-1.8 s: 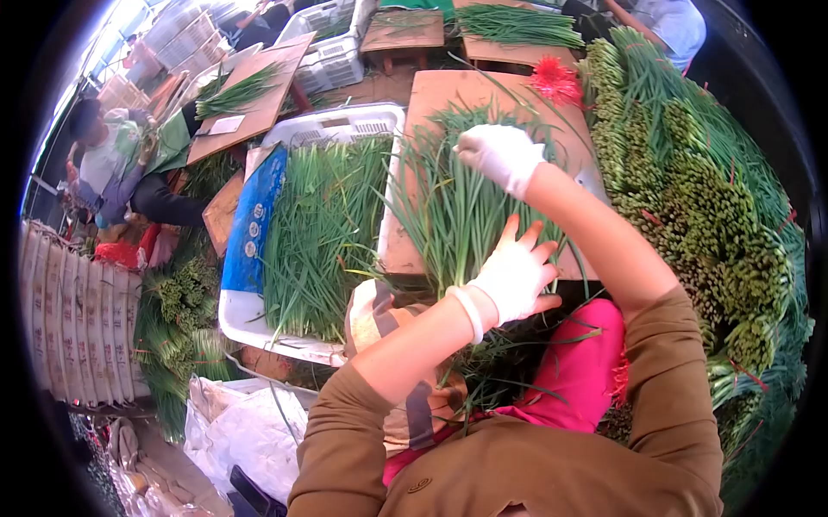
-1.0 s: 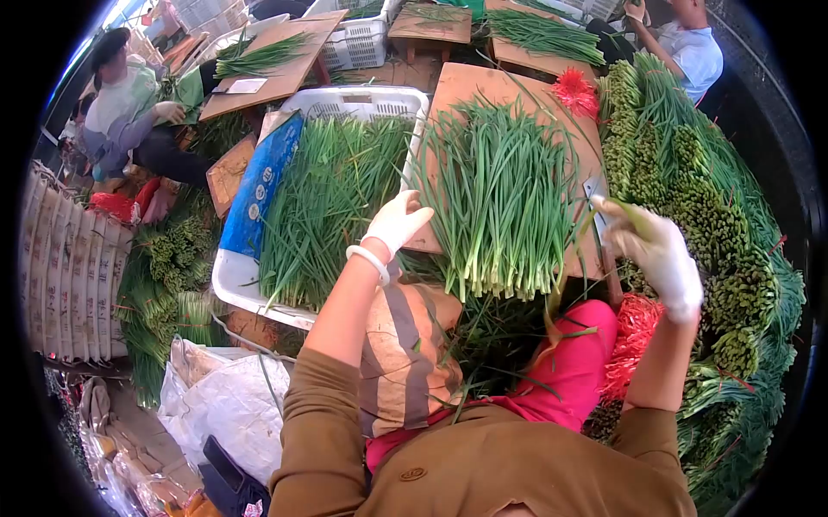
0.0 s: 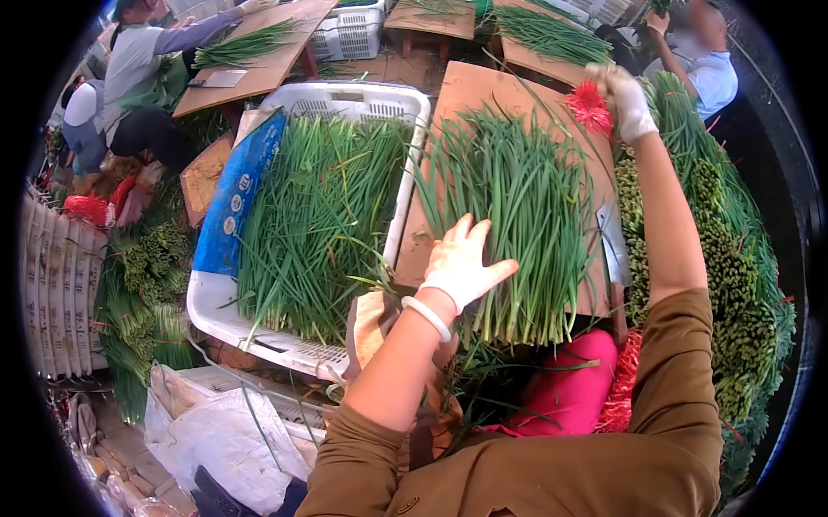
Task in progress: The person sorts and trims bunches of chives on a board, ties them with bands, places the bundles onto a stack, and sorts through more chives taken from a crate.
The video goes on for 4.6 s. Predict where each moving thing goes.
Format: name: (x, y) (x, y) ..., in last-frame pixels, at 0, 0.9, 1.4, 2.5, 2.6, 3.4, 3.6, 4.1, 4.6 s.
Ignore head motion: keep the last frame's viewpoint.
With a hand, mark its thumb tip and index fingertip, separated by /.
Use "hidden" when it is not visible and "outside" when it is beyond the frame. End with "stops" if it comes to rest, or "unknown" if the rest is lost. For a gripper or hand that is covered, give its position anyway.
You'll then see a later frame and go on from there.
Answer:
bunch of green chives: (517, 222) (513, 233) (495, 229) (489, 239) (497, 240) (498, 227) (495, 228) (514, 234) (549, 251)
left hand: (508, 266)/(483, 221) (455, 242)/(421, 205) (526, 293)/(517, 265) (560, 331)/(562, 313) (542, 291)/(542, 285) (558, 328)/(570, 300) (557, 340)/(569, 309) (550, 349)/(569, 297) (481, 307)/(482, 254)
right hand: (587, 76)/(581, 71) (592, 368)/(584, 338) (491, 160)/(494, 159) (530, 225)/(532, 230) (570, 220)/(569, 228) (531, 237)/(532, 231) (525, 234)/(526, 227) (599, 196)/(597, 200) (608, 358)/(611, 340)

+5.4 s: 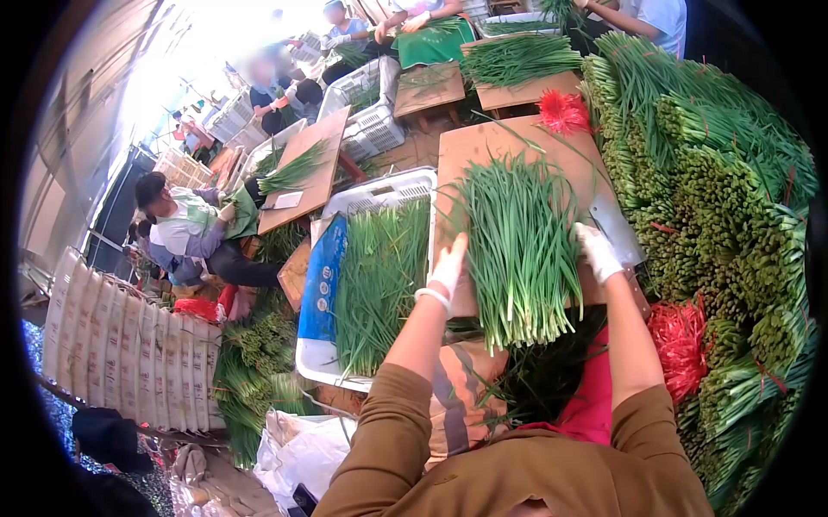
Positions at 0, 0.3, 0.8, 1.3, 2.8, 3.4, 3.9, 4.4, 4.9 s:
bunch of green chives: (517, 246) (516, 254) (525, 213) (513, 163) (528, 246) (536, 244) (528, 246) (530, 239) (535, 234)
left hand: (459, 235)/(454, 247) (514, 252)/(510, 251) (540, 254)/(535, 211) (532, 231)/(526, 193) (506, 276)/(483, 268) (499, 256)/(482, 253) (493, 255)/(469, 244) (495, 286)/(482, 266) (508, 281)/(491, 254)
right hand: (575, 225)/(577, 228) (518, 254)/(534, 252) (540, 239)/(545, 201) (527, 220)/(534, 197) (552, 387)/(552, 379) (591, 264)/(606, 246) (577, 273)/(588, 249) (537, 304)/(543, 287) (535, 408)/(534, 411)

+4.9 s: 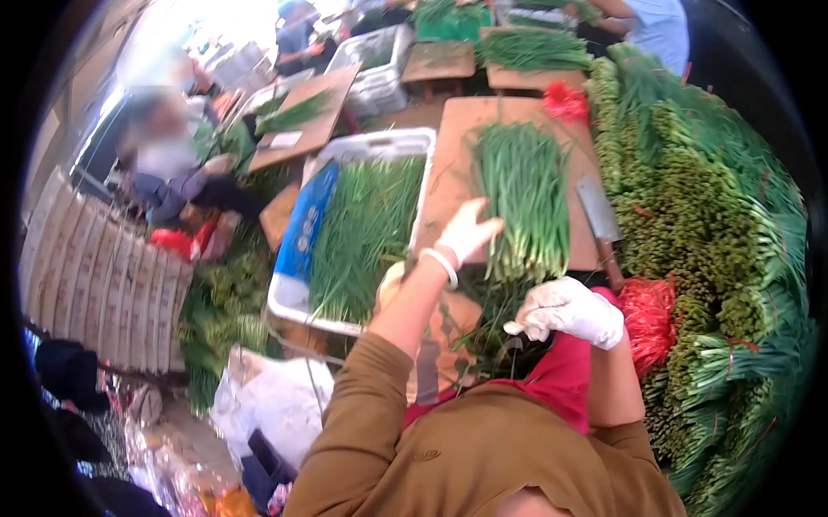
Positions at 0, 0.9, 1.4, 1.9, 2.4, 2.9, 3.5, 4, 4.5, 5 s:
single chive stalk: hidden (318, 279) (297, 235) (528, 264) (566, 277) (492, 248) (595, 257) (589, 249) (581, 257) (547, 270)
left hand: (498, 223)/(484, 200) (313, 304)/(312, 306) (348, 263)/(359, 263) (519, 343)/(520, 348) (512, 352)/(513, 345) (541, 310)/(543, 307) (652, 164)/(628, 115) (527, 57)/(481, 28) (699, 214)/(701, 190) (534, 313)/(534, 294)
right hand: (526, 321)/(523, 328) (512, 350)/(510, 344) (508, 362)/(505, 354) (520, 323)/(504, 316) (554, 318)/(544, 323) (538, 343)/(534, 339) (569, 309)/(560, 314) (565, 310)/(556, 316) (561, 312)/(554, 314) (536, 329)/(526, 331)

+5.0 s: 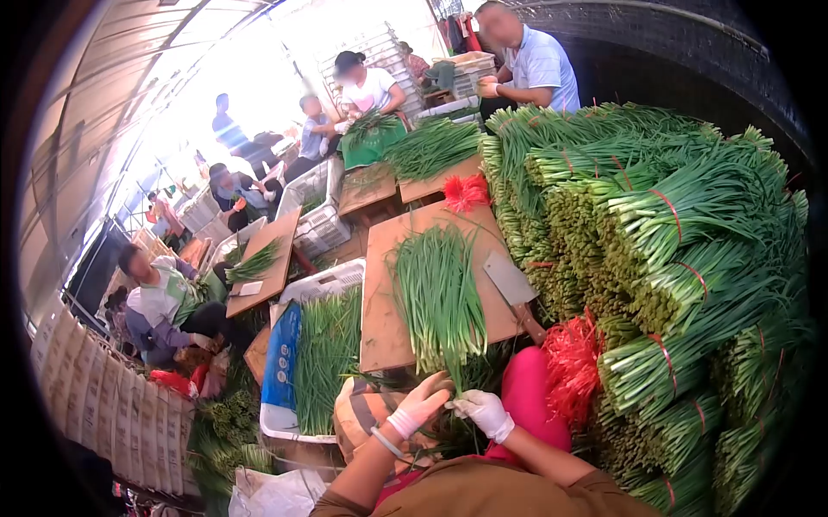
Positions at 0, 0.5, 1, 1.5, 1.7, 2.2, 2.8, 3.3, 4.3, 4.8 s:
single chive stalk: (453, 352) (407, 312) hidden hidden hidden hidden hidden hidden hidden hidden
left hand: (445, 389)/(447, 374) (409, 314)/(399, 301) (429, 307)/(411, 312) (411, 310)/(418, 315) (411, 316)/(408, 316) (414, 320)/(403, 316) (427, 307)/(407, 299) (444, 311)/(417, 299) (470, 359)/(471, 349) (549, 365)/(547, 364)
right hand: (457, 401)/(451, 406) (409, 356)/(421, 363) (447, 327)/(465, 320) (450, 328)/(456, 327) (439, 320)/(440, 315) (513, 339)/(518, 340) (501, 353)/(508, 345) (498, 367)/(501, 367) (513, 250)/(511, 246) (520, 273)/(518, 269)

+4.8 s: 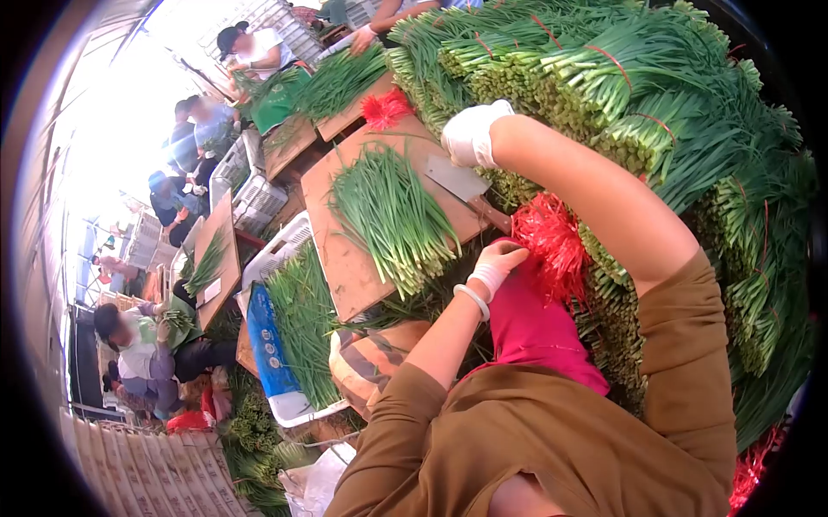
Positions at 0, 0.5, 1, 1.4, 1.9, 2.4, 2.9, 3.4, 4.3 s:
red plastic tie band: hidden hidden (466, 303) (398, 361) (423, 339) (384, 292) (396, 229) (406, 240) (484, 266)
left hand: (527, 251)/(524, 251) (523, 239)/(524, 241) (463, 318)/(464, 310) (395, 367)/(393, 360) (429, 346)/(430, 342) (348, 306)/(347, 302) (361, 255)/(359, 255) (391, 255)/(390, 256) (488, 311)/(489, 309)
right hand: (465, 158)/(461, 156) (466, 216)/(468, 213) (468, 310)/(465, 305) (400, 360)/(398, 360) (423, 336)/(427, 337) (430, 276)/(430, 277) (437, 202)/(443, 205) (433, 228)/(427, 233) (488, 210)/(491, 205)

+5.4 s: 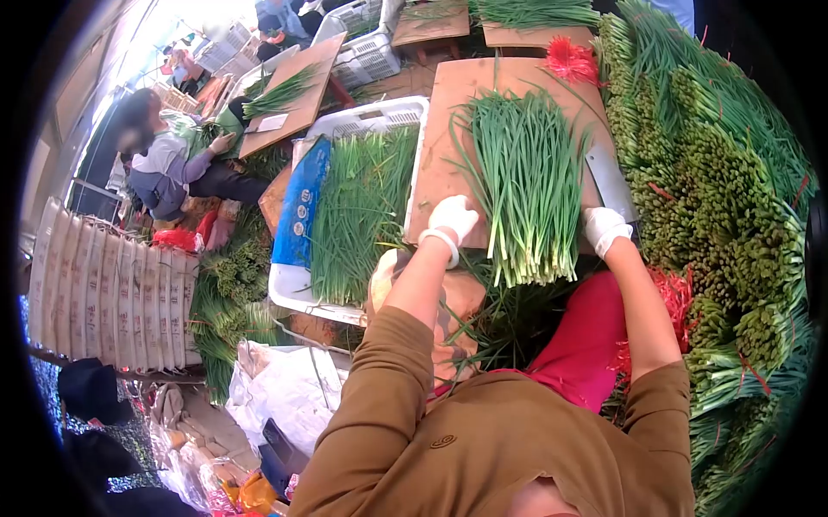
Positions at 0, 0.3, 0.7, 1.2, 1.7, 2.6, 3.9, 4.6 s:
red plastic tie band: hidden hidden (576, 205) (557, 225) (527, 224) (477, 223) (479, 211) (479, 215)
left hand: (473, 214)/(468, 211) (470, 209)/(467, 213) (486, 196)/(487, 194) (478, 215)/(478, 211) (496, 219)/(493, 215) (466, 218)/(470, 219) (475, 213)/(475, 209) (472, 213)/(472, 211)
right hand: (585, 226)/(588, 224) (593, 223)/(599, 220) (580, 204)/(585, 205) (567, 221)/(564, 222) (535, 223)/(541, 222) (484, 213)/(493, 209) (483, 216)/(487, 211) (484, 215)/(485, 214)

